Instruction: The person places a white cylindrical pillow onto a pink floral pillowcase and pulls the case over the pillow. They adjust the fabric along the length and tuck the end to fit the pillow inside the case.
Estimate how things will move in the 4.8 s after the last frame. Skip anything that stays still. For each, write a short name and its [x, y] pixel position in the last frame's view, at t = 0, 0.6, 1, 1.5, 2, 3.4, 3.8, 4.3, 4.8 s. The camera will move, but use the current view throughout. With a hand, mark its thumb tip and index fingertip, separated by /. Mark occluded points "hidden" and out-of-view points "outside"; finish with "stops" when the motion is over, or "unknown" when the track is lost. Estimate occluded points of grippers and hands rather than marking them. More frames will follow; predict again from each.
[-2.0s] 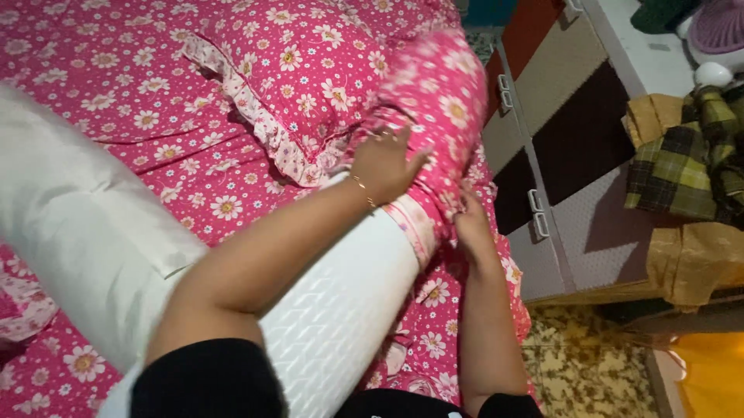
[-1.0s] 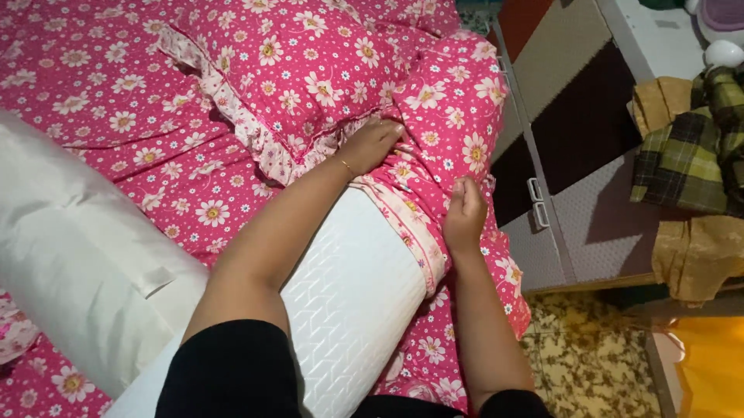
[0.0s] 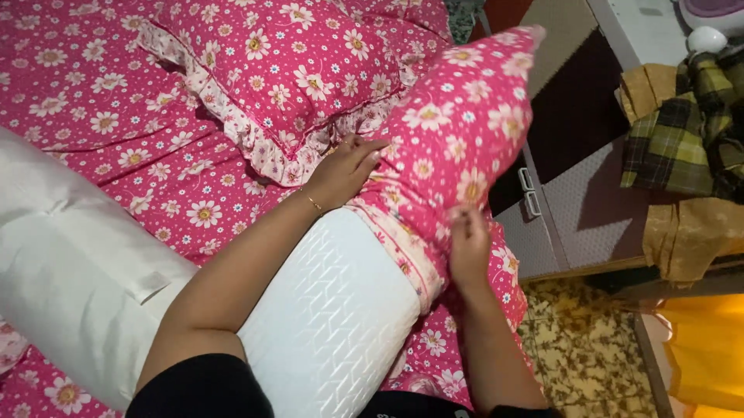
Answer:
white quilted cylindrical pillow: [331, 304] [347, 289] [354, 290] [348, 300] [347, 303] [356, 246] [350, 263] [336, 293] [325, 311]
pink floral bolster pillowcase: [448, 151] [441, 157] [448, 160] [445, 156] [423, 152] [435, 67] [428, 77] [413, 107] [402, 125]
left hand: [373, 158]/[385, 147] [408, 144]/[402, 126] [414, 132]/[408, 129] [382, 146]/[383, 146] [372, 148]/[367, 158] [372, 125]/[373, 114] [350, 130]/[353, 137] [329, 170]/[334, 181] [307, 197]/[311, 210]
right hand: [455, 214]/[448, 212] [486, 160]/[486, 172] [494, 172]/[487, 177] [459, 211]/[450, 221] [462, 209]/[465, 187] [442, 158]/[456, 150] [441, 163]/[435, 169] [434, 203]/[426, 220] [405, 245]/[407, 246]

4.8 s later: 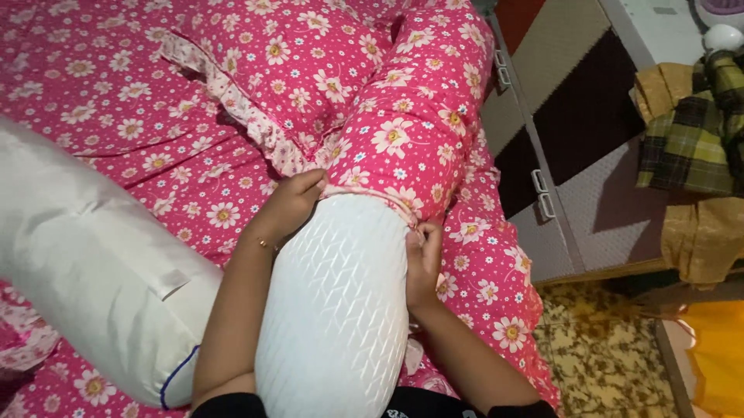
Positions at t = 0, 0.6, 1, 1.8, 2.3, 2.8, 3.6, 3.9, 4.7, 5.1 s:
white quilted cylindrical pillow: [339, 296] [403, 256] [394, 275] [397, 316] [407, 243] [402, 194] [402, 215] [400, 223] [398, 240] [408, 237]
pink floral bolster pillowcase: [413, 116] [424, 76] [421, 94] [421, 126] [430, 77] [441, 55] [440, 77] [437, 87] [429, 101] [432, 99]
left hand: [321, 187]/[325, 199] [366, 144]/[369, 140] [350, 176]/[356, 182] [352, 251]/[356, 245] [404, 179]/[364, 155] [373, 131]/[370, 133] [362, 156]/[362, 167] [353, 155]/[354, 179] [364, 191]/[358, 222] [421, 256]/[379, 186]
right hand: [416, 232]/[418, 234] [431, 159]/[437, 158] [438, 197]/[439, 195] [460, 273]/[455, 269] [439, 176]/[450, 168] [448, 147]/[454, 148] [458, 179]/[456, 185] [441, 217]/[452, 191] [433, 209]/[455, 194] [421, 214]/[445, 202]

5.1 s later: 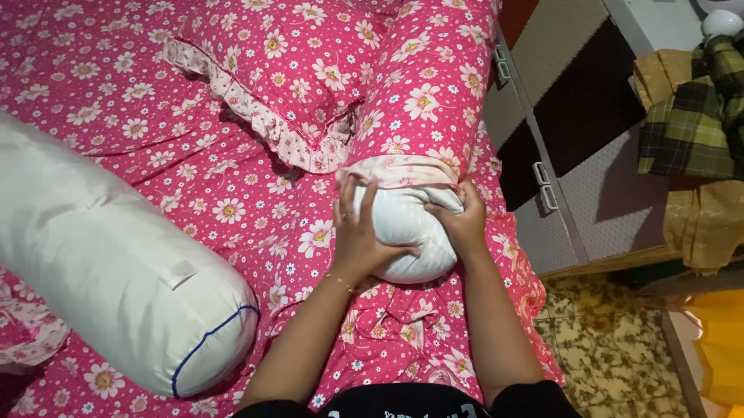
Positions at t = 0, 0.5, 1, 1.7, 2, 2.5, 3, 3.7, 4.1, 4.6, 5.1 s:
white quilted cylindrical pillow: [407, 230] [414, 223] [401, 219] [377, 220] [378, 224] [379, 230] [397, 238] [398, 245] [399, 243] [406, 227] [385, 209]
pink floral bolster pillowcase: [428, 91] [426, 93] [431, 94] [429, 104] [426, 102] [420, 109] [418, 112] [421, 110] [425, 103] [417, 75] [402, 65]
left hand: [421, 248]/[376, 179] [392, 203]/[380, 157] [397, 234]/[367, 158] [332, 163]/[345, 165] [336, 176]/[348, 178] [328, 194]/[343, 198] [375, 210]/[379, 196] [341, 191]/[344, 190] [337, 183]/[347, 198] [342, 196]/[342, 163] [337, 235]/[311, 219]
right hand: [421, 207]/[444, 194] [440, 211]/[434, 225] [435, 214]/[452, 208] [357, 244]/[372, 211] [366, 224]/[383, 194] [370, 209]/[385, 182] [411, 197]/[414, 203] [441, 220]/[451, 214] [463, 214]/[465, 219] [467, 186]/[463, 162] [394, 181]/[384, 164]

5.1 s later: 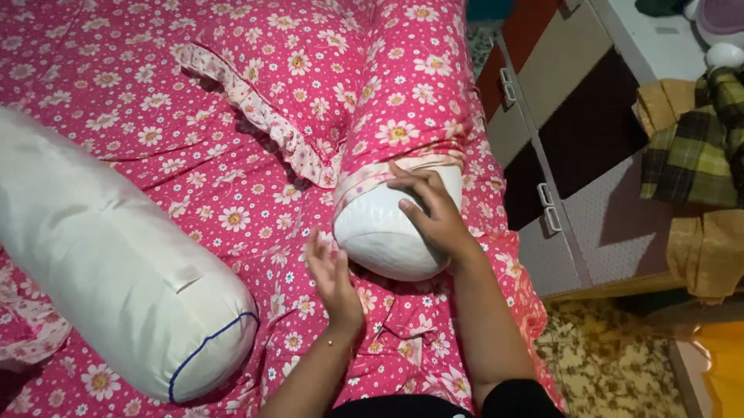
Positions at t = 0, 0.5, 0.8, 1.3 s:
white quilted cylindrical pillow: [389, 226] [417, 217] [417, 222] [410, 230]
left hand: [341, 250]/[316, 232] [411, 180]/[402, 162] [407, 181]/[405, 183] [392, 187]/[392, 197]
right hand: [400, 200]/[390, 183] [449, 173]/[459, 162] [453, 166]/[461, 157] [467, 180]/[464, 178]

